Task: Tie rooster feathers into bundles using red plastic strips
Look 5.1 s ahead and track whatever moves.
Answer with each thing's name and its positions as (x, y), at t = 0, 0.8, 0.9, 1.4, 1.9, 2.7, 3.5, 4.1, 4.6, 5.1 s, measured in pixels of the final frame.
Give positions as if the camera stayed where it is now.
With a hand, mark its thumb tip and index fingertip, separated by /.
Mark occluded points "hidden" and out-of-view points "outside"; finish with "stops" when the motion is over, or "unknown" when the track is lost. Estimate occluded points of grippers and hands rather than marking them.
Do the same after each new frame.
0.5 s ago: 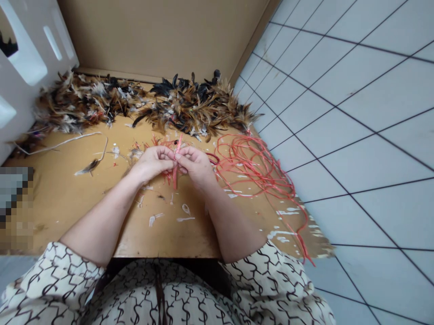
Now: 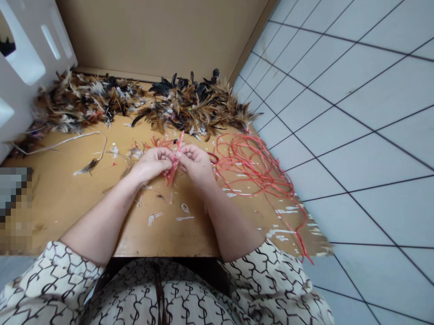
red plastic strip: (176, 160) (176, 155) (176, 155) (175, 157) (174, 148) (175, 156) (172, 157) (173, 159) (173, 147) (172, 151)
left hand: (171, 167)/(175, 161) (174, 158)/(173, 160) (175, 158)/(173, 160) (173, 161)/(171, 161) (155, 143)/(153, 142) (174, 157)/(172, 155) (171, 159)/(171, 158) (171, 160)/(171, 160) (154, 144)/(153, 143) (154, 149)/(154, 148)
right hand: (173, 151)/(180, 154) (171, 153)/(177, 155) (171, 153)/(177, 156) (172, 156)/(175, 159) (185, 143)/(191, 150) (171, 155)/(176, 156) (170, 156)/(175, 156) (170, 156)/(174, 160) (185, 144)/(189, 148) (189, 147)/(194, 148)

